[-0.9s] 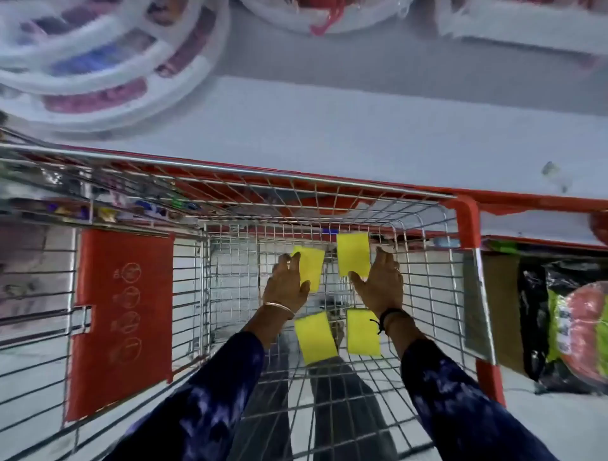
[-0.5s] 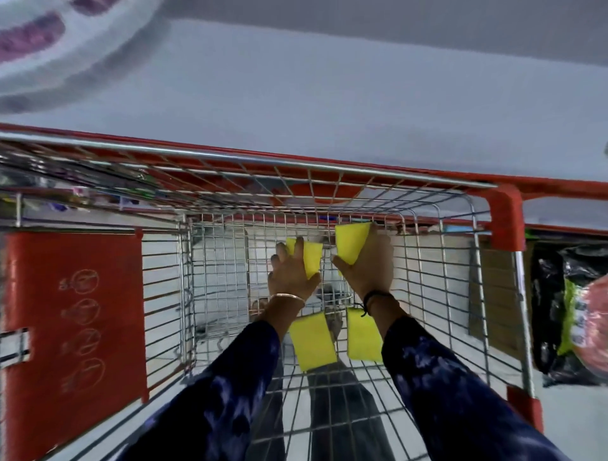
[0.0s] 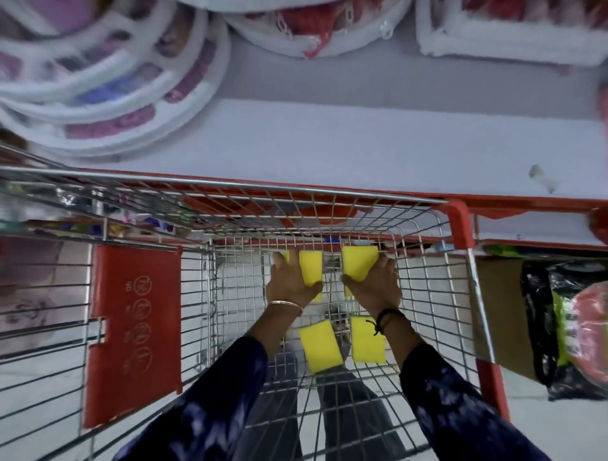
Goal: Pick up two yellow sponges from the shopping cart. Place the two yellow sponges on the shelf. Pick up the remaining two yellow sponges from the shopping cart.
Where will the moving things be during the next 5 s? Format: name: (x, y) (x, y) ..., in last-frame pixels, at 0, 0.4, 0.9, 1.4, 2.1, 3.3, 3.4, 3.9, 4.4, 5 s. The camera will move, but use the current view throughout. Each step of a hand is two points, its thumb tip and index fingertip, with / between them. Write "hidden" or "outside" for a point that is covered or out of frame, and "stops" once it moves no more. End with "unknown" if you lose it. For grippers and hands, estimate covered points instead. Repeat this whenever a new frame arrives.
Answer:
yellow sponge: (305, 274) (306, 255) outside hidden outside hidden hidden hidden hidden outside
yellow sponge: (360, 268) (389, 242) outside hidden outside hidden hidden hidden hidden outside
yellow sponge: (320, 346) (320, 346) (320, 346) (320, 346) (320, 346) (320, 346) (320, 346) (321, 343) (315, 313) (347, 228)
yellow sponge: (368, 339) (368, 339) (368, 339) (368, 339) (368, 339) (368, 339) (368, 339) (366, 340) (368, 309) (479, 212)
left hand: (322, 285)/(295, 253) (333, 272)/(291, 222) outside unknown
right hand: (341, 276)/(384, 252) (363, 255)/(414, 221) outside unknown

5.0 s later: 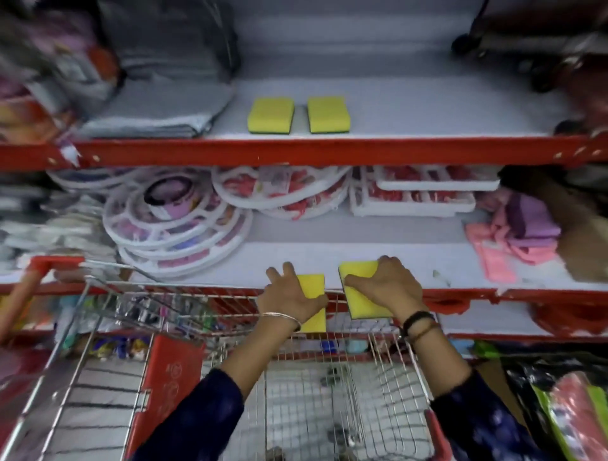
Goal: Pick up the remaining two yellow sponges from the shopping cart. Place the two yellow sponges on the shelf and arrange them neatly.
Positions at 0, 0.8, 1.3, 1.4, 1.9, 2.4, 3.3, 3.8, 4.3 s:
yellow sponge: (272, 115) (272, 115) (272, 115) (272, 115) (272, 115) (272, 115) (274, 119) (295, 126) (298, 127)
yellow sponge: (329, 114) (329, 114) (329, 114) (329, 114) (329, 114) (329, 114) (325, 119) (333, 127) (335, 127)
yellow sponge: (308, 302) (379, 102) (379, 120) stops
yellow sponge: (366, 289) (438, 102) (428, 118) (429, 119) (425, 122) (422, 125) stops
left hand: (328, 297)/(288, 266) (409, 78)/(360, 68) (400, 104)/(369, 97) (393, 94)/(367, 80) (378, 132)/(376, 116) (378, 131)/(383, 122) (272, 122)/(277, 107) (292, 131)/(296, 116) (293, 133)/(300, 127)
right hand: (343, 275)/(376, 267) (415, 84)/(445, 87) (405, 100)/(434, 110) (417, 90)/(446, 98) (419, 121)/(427, 110) (417, 125)/(425, 113) (330, 115)/(325, 106) (337, 129)/(335, 118) (342, 131)/(338, 120)

